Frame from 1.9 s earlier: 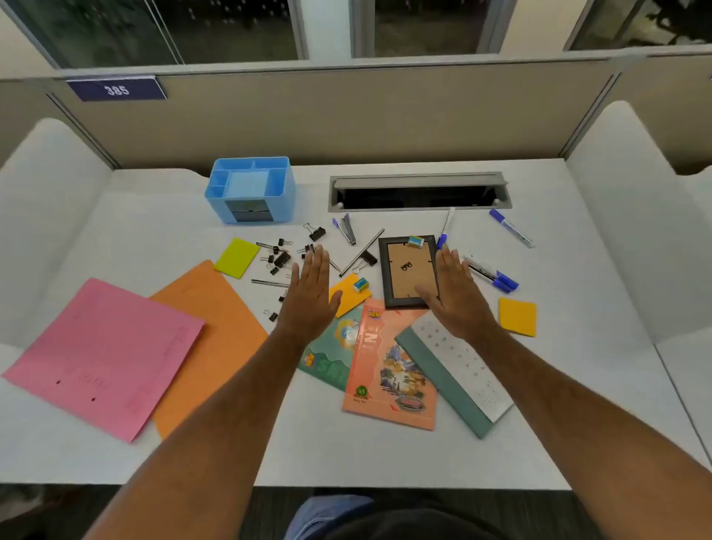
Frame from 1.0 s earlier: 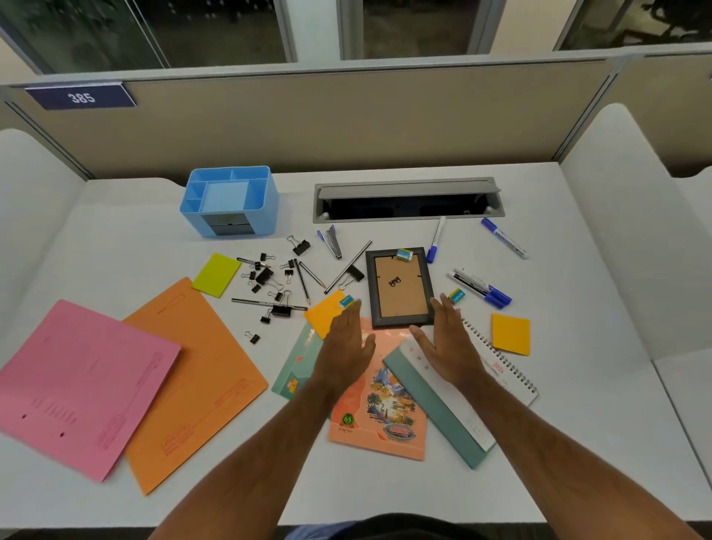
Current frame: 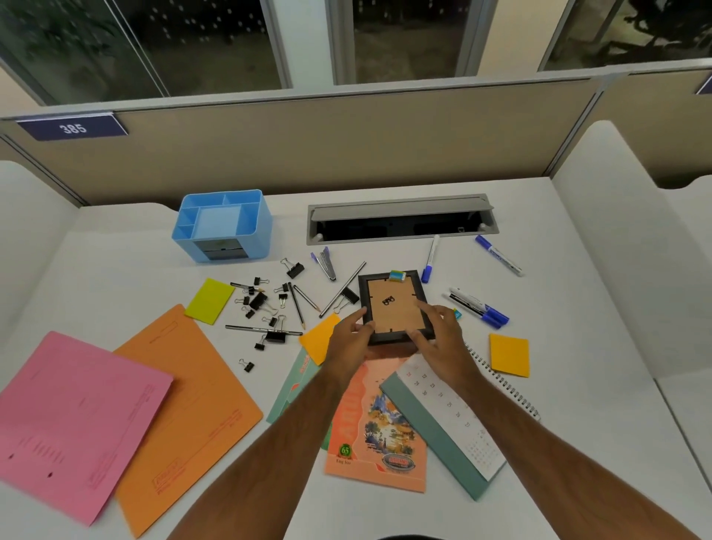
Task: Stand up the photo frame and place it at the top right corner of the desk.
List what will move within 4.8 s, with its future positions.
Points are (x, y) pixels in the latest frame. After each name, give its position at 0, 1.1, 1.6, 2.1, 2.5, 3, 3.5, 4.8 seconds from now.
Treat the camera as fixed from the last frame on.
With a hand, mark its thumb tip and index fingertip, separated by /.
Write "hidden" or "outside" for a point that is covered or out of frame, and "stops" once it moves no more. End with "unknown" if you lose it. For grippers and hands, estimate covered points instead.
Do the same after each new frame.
dark wooden photo frame: (396, 306) (401, 291) (412, 283) (416, 290) (413, 278) (450, 258) (528, 205) (548, 153)
left hand: (370, 320)/(366, 305) (369, 274)/(370, 274) (365, 298)/(363, 296) (378, 297)/(371, 278) (386, 257)/(395, 238) (447, 219)/(453, 209) (500, 202)/(498, 184) (535, 159)/(526, 138)
right hand: (409, 329)/(415, 302) (435, 273)/(440, 261) (464, 275)/(466, 270) (453, 315)/(451, 311) (463, 287)/(477, 263) (479, 264)/(475, 255) (551, 218)/(549, 211) (567, 161)/(571, 158)

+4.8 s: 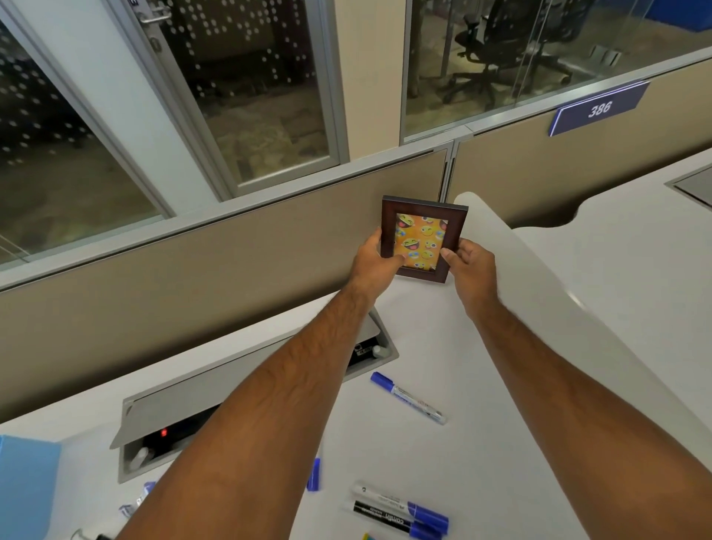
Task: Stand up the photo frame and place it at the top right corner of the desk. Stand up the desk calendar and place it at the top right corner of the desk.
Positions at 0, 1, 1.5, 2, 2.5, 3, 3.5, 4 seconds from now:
left hand: (406, 256)/(388, 229) (411, 250)/(385, 230) (415, 249)/(388, 231) (414, 251)/(382, 228) (358, 295)/(331, 265) (287, 422)/(261, 379) outside outside
right hand: (445, 247)/(449, 238) (435, 257)/(454, 239) (435, 264)/(462, 240) (440, 274)/(466, 249) (425, 322)/(440, 308) (386, 449)/(405, 417) outside outside

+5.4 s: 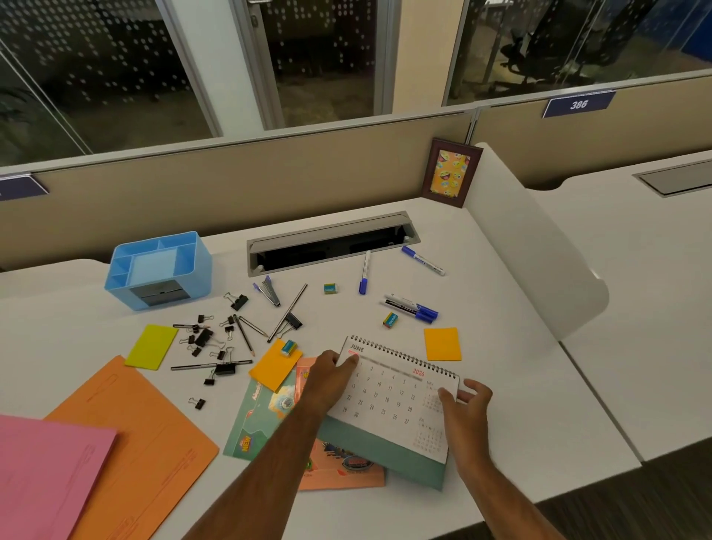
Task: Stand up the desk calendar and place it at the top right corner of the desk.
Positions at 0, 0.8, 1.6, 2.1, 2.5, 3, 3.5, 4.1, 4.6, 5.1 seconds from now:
spiral desk calendar: (392, 410) (369, 359) (389, 326) (398, 286) (367, 258) (367, 226) (397, 222) (435, 228) (438, 237) (436, 237)
blue-capped white marker: (424, 262) (424, 262) (424, 262) (424, 262) (431, 266) (426, 274) (415, 298) stops
left hand: (354, 352)/(347, 365) (311, 307)/(330, 326) (328, 286)/(347, 296) (344, 237)/(358, 252) (315, 218)/(328, 223) (315, 190)/(324, 201) (355, 179)/(363, 192) (395, 184)/(403, 198) (399, 195)/(407, 210) (394, 198)/(406, 216)
right hand: (441, 391)/(461, 387) (433, 332)/(416, 333) (456, 294)/(435, 294) (465, 256)/(443, 264) (431, 270)/(435, 265) (432, 278)/(434, 274) (430, 301)/(432, 292) (487, 223)/(475, 222) (489, 238)/(478, 233) (489, 239)/(476, 237)

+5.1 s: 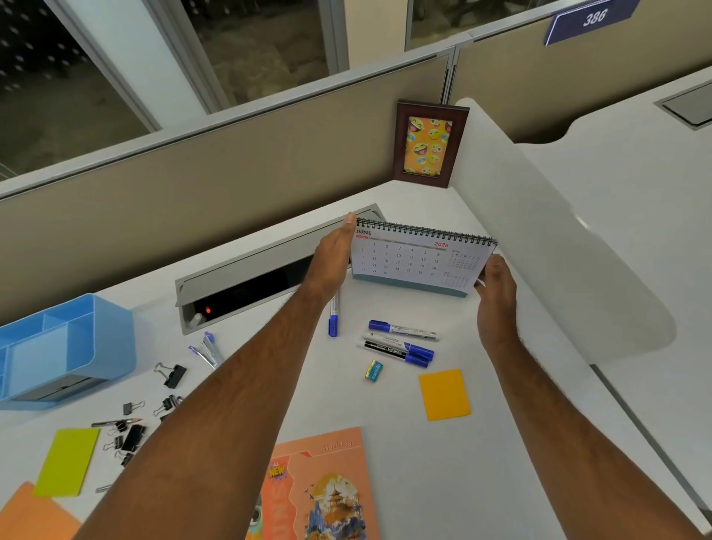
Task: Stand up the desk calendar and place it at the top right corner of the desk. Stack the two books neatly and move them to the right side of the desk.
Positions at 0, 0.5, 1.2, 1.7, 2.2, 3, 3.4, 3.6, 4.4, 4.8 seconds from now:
orange illustrated book: (319, 490) (319, 490) (319, 490) (319, 490) (338, 485) (353, 465) (338, 457) (326, 450) (317, 455) (326, 457)
left hand: (352, 216)/(374, 233) (346, 226)/(364, 241) (288, 307)/(295, 314) (274, 464)/(266, 463) outside/(255, 528) outside/(278, 532) outside outside outside outside
right hand: (494, 259)/(475, 256) (499, 265)/(479, 262) (447, 334)/(452, 346) (368, 457)/(383, 442) (346, 536)/(355, 470) (357, 510)/(382, 486) (338, 512)/(346, 485) (324, 501)/(331, 479) (313, 491)/(316, 482) (326, 495)/(325, 487)

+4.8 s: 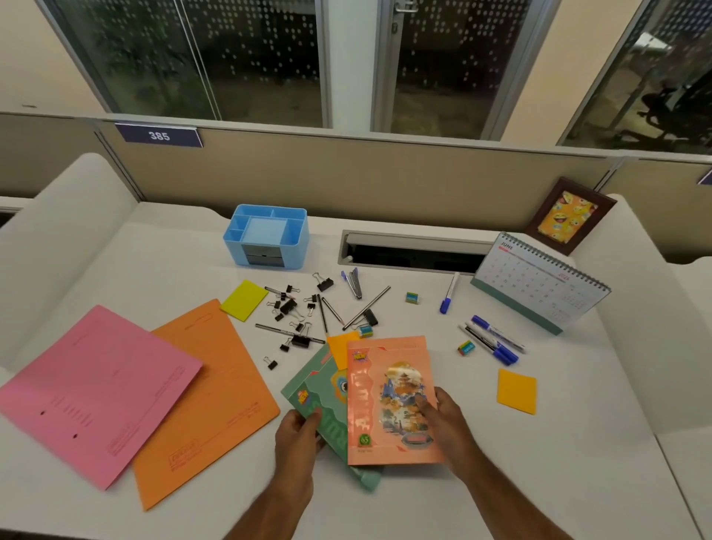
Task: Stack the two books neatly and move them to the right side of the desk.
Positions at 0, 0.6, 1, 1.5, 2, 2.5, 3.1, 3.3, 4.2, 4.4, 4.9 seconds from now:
orange illustrated book: (393, 400) (409, 391) (404, 381) (413, 379) (440, 364) (402, 376) (409, 379) (409, 373) hidden hidden hidden
green parrot book: (330, 410) (291, 381) (323, 383) (363, 387) (392, 365) (399, 398) (404, 401) (405, 398) (464, 443) (492, 448) (573, 433)
left hand: (320, 415)/(322, 410) (265, 358)/(268, 360) (285, 341)/(291, 343) (329, 357)/(337, 351) (363, 350)/(361, 330) (370, 390)/(367, 366) (375, 400)/(372, 377) (373, 399)/(370, 377) (436, 438)/(425, 423) (461, 442)/(452, 427) (534, 435)/(528, 408)
right hand: (417, 395)/(415, 392) (432, 389)/(432, 382) (413, 379)/(411, 370) (405, 377)/(402, 365) (419, 370)/(426, 349) (421, 402)/(438, 371) (426, 406)/(444, 373) (427, 406)/(443, 376) (496, 458)/(499, 434) (525, 465)/(529, 441) (607, 453)/(611, 438)

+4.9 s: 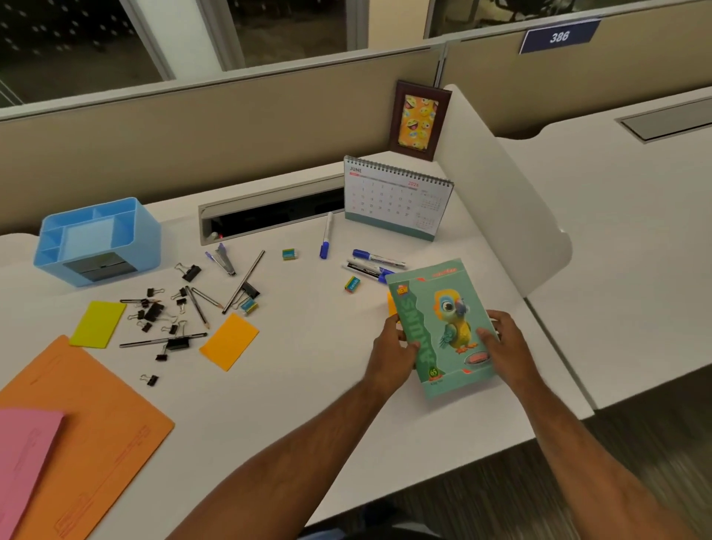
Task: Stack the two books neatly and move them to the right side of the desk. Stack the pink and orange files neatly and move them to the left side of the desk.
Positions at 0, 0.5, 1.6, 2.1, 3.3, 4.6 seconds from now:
green parrot book: (445, 327) (473, 309) (474, 308) (466, 310) (466, 310) hidden
pink file: (24, 462) (24, 462) (24, 462) (24, 462) (24, 462) (109, 428)
orange file: (83, 436) (83, 436) (83, 436) (83, 436) (83, 436) (105, 442)
left hand: (417, 343)/(409, 320) (457, 336)/(456, 310) (435, 343)/(416, 315) (321, 365)/(316, 342) outside outside
right hand: (481, 331)/(483, 317) (508, 312)/(507, 299) (466, 312)/(468, 302) (370, 342)/(366, 334) (125, 439)/(140, 396) (118, 405)/(120, 391)

